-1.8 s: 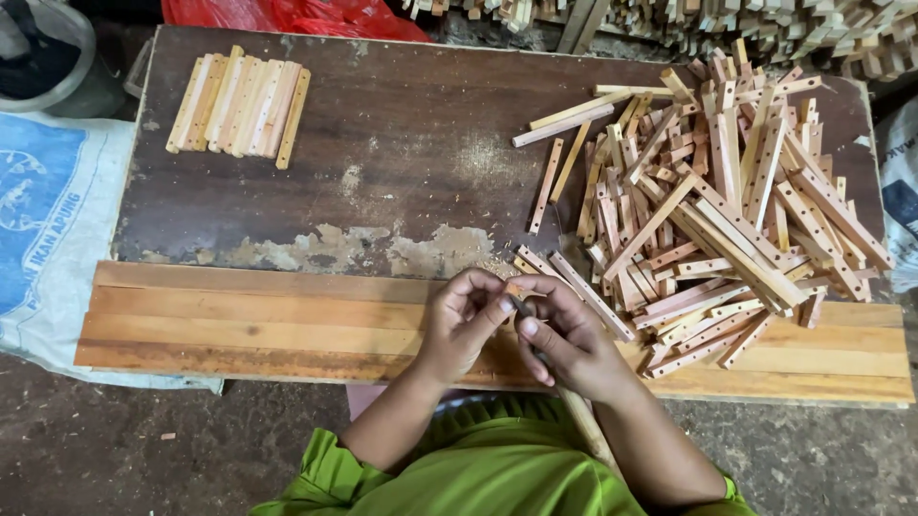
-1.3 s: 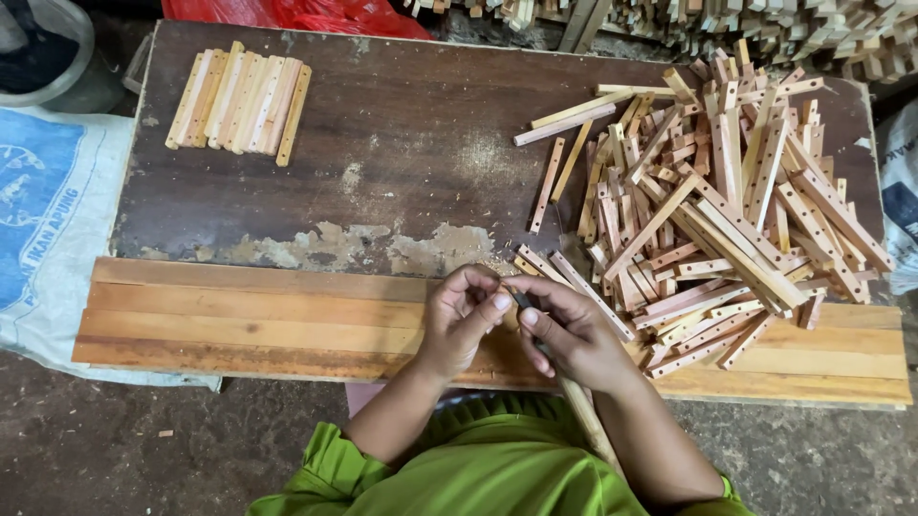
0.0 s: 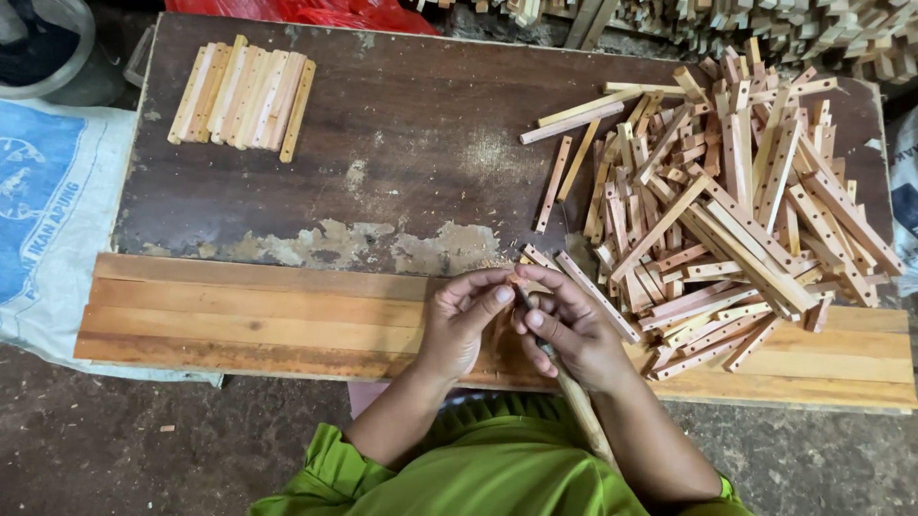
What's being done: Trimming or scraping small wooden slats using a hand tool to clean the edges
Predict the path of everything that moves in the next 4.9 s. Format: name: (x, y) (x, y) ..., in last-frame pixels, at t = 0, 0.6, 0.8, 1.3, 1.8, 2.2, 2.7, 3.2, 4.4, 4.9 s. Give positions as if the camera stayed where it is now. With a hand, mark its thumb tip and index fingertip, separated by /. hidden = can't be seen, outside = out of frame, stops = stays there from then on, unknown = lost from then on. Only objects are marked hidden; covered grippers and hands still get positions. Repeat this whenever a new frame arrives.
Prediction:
knife with long wooden handle: (571, 388) (583, 389) (607, 377) (565, 393) (579, 382) (562, 391) (587, 380) (562, 391) (570, 385) (561, 396)
orange-tan wooden slat with holes: (509, 290) (447, 280) (443, 287) (498, 302) (500, 301) (491, 299) (495, 307) (496, 298) (504, 318) (495, 299)
left hand: (513, 294)/(513, 273) (401, 243)/(408, 230) (432, 254)/(440, 247) (497, 301)/(491, 296) (501, 304)/(495, 305) (492, 298)/(485, 295) (490, 309)/(492, 308) (485, 289)/(497, 295) (507, 317)/(508, 318) (489, 300)/(500, 309)
right hand: (532, 317)/(520, 272) (546, 313)/(535, 285) (586, 291)/(577, 248) (519, 325)/(502, 290) (541, 304)/(523, 266) (515, 318)/(496, 289) (551, 292)/(536, 262) (519, 324)/(501, 281) (531, 304)/(517, 276) (516, 328)/(498, 289)

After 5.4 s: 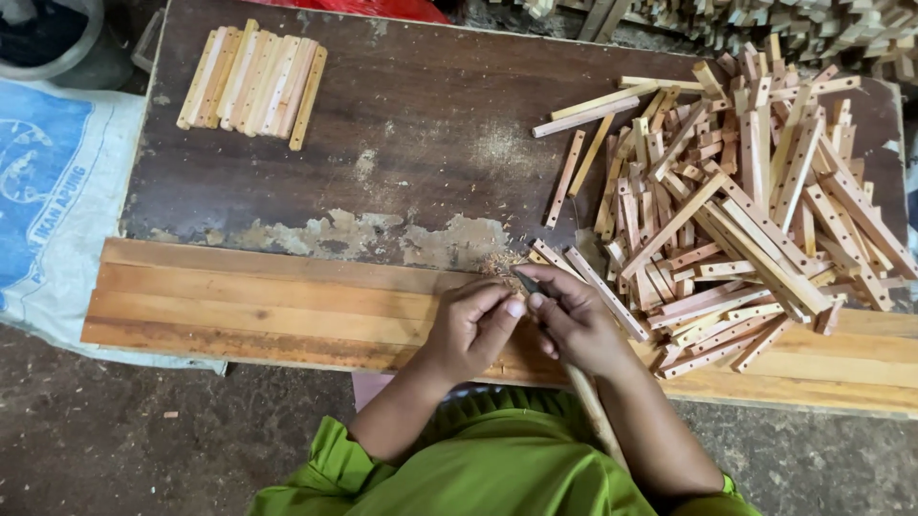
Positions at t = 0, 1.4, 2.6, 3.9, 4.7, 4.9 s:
knife with long wooden handle: (579, 380) (593, 377) (598, 370) (594, 368) (565, 386) (568, 382)
orange-tan wooden slat with holes: (515, 300) (505, 328) (500, 319) (506, 322) (503, 274) (504, 275)
left hand: (517, 302)/(520, 317) (518, 312)/(527, 293) (503, 302)/(520, 284) (519, 306)/(526, 300) (493, 293)/(490, 284) (499, 293)/(493, 290)
right hand: (537, 300)/(519, 275) (558, 290)/(541, 266) (564, 281)/(558, 244) (559, 284)/(548, 256) (510, 315)/(512, 284) (519, 308)/(520, 282)

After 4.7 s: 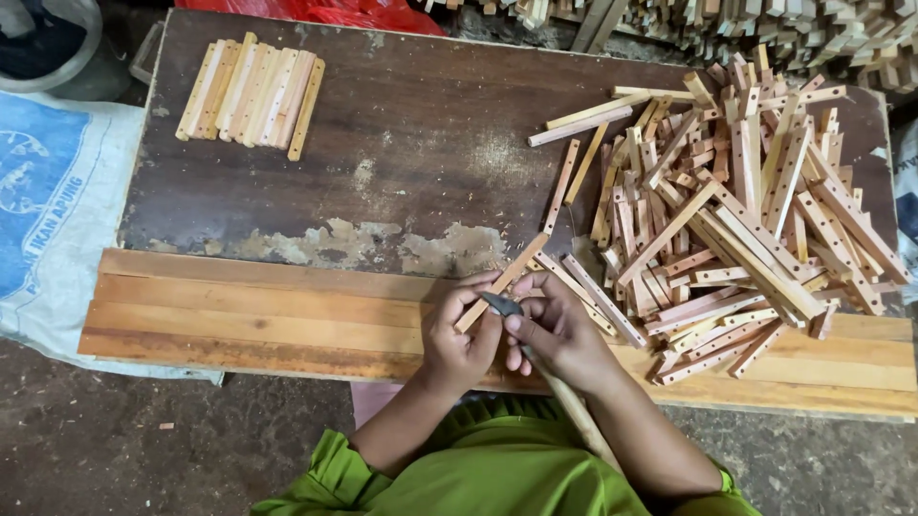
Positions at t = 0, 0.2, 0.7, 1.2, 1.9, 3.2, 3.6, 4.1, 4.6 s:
knife with long wooden handle: (565, 394) (567, 389) (581, 389) (601, 380) (570, 396) (586, 394) (568, 399) (576, 394) (579, 384)
orange-tan wooden slat with holes: (502, 282) (503, 283) (508, 294) (504, 317) (507, 296) (494, 295) (502, 298) (499, 297) (514, 323)
left hand: (492, 301)/(489, 293) (498, 301)/(493, 299) (502, 310)/(494, 297) (494, 309)/(498, 299) (505, 300)/(511, 306) (482, 288)/(500, 312) (499, 297)/(499, 319) (499, 299)/(496, 324) (517, 323)/(518, 344)
right hand: (509, 323)/(511, 292) (518, 316)/(519, 290) (536, 310)/(541, 277) (577, 292)/(576, 254) (527, 326)/(510, 290) (551, 317)/(530, 275) (523, 330)/(507, 291) (538, 322)/(517, 284) (539, 300)/(525, 276)

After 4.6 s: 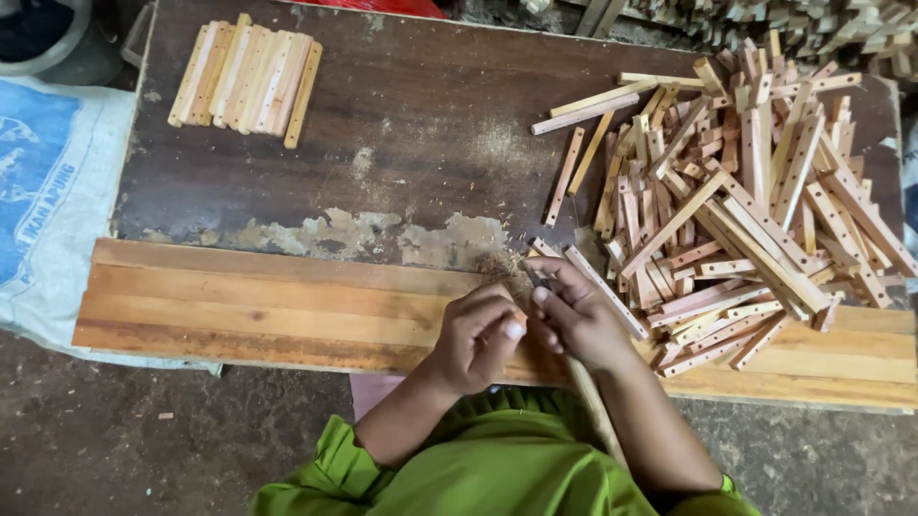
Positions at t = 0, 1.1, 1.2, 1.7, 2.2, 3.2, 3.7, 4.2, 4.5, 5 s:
knife with long wooden handle: (581, 378) (579, 383) (580, 385) (576, 389) (570, 388) (570, 390) (574, 384) (576, 378) (576, 362) (476, 232)
orange-tan wooden slat with holes: (516, 317) (513, 292) (514, 289) (508, 287) (504, 282) (505, 284) (498, 288) (506, 304) (500, 288) (335, 147)
left hand: (519, 317)/(520, 338) (508, 297)/(513, 298) (510, 292)/(511, 297) (502, 291)/(500, 292) (502, 284)/(513, 293) (504, 290)/(515, 296) (506, 289)/(510, 281) (506, 307)/(512, 320) (495, 298)/(505, 274) (348, 188)/(346, 189)
right hand: (541, 293)/(527, 268) (541, 302)/(524, 275) (541, 307)/(522, 278) (535, 307)/(516, 282) (528, 317)/(511, 278) (526, 320)/(509, 281) (536, 311)/(518, 269) (537, 302)/(518, 274) (518, 296)/(515, 247) (402, 138)/(407, 112)

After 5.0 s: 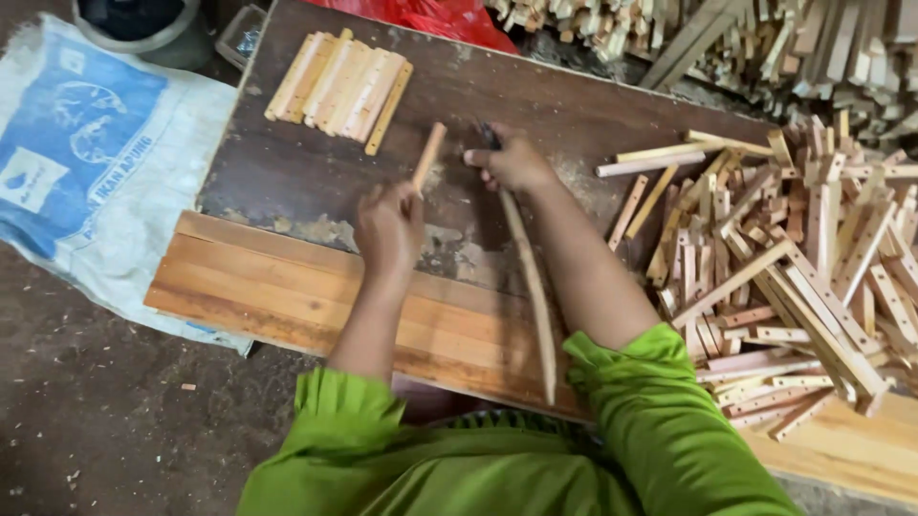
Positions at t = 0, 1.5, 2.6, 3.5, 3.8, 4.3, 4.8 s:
knife with long wooden handle: (525, 258) (676, 415) (641, 436) (645, 437) (644, 429) (644, 438) (643, 438)
orange-tan wooden slat with holes: (426, 161) (421, 122) stops
pale pink wooden slat with holes: (650, 163) (634, 288) (602, 316) (610, 316) (607, 319) (600, 323) (597, 327)
left hand: (414, 198)/(412, 199) (609, 311)/(622, 274) (579, 326)/(590, 305) (590, 323)/(597, 306) (588, 325)/(594, 308) (585, 329)/(581, 325) (585, 336)/(575, 333)
right hand: (470, 159)/(477, 135) (664, 317)/(656, 278) (600, 352)/(590, 311) (603, 352)/(594, 307) (606, 341)/(594, 308) (606, 359)/(590, 318) (604, 358)/(587, 324)

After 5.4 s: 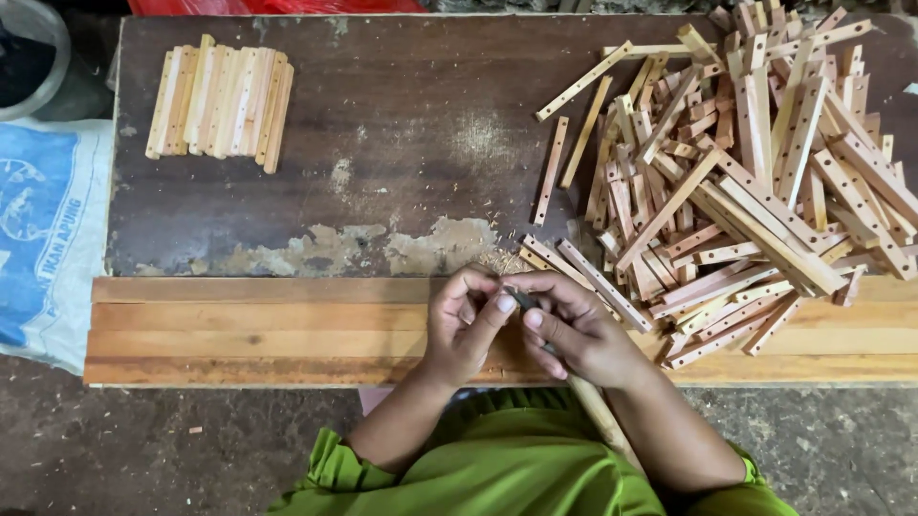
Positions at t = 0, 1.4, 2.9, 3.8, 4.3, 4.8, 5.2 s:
knife with long wooden handle: (582, 387) (580, 389) (574, 386) (595, 385) (566, 390) (569, 386) (592, 369)
pale pink wooden slat with holes: (503, 291) (501, 293) (495, 287) (499, 291) (487, 289) (490, 296) (476, 269)
left hand: (505, 300)/(494, 297) (506, 295)/(504, 305) (497, 287)/(498, 296) (482, 291)/(504, 313) (483, 290)/(495, 304) (492, 303)/(493, 321) (446, 255)/(449, 226)
right hand: (532, 317)/(506, 284) (530, 322)/(508, 284) (525, 318)/(502, 277) (552, 297)/(528, 259) (514, 318)/(495, 281) (518, 313)/(496, 284) (536, 303)/(531, 255)

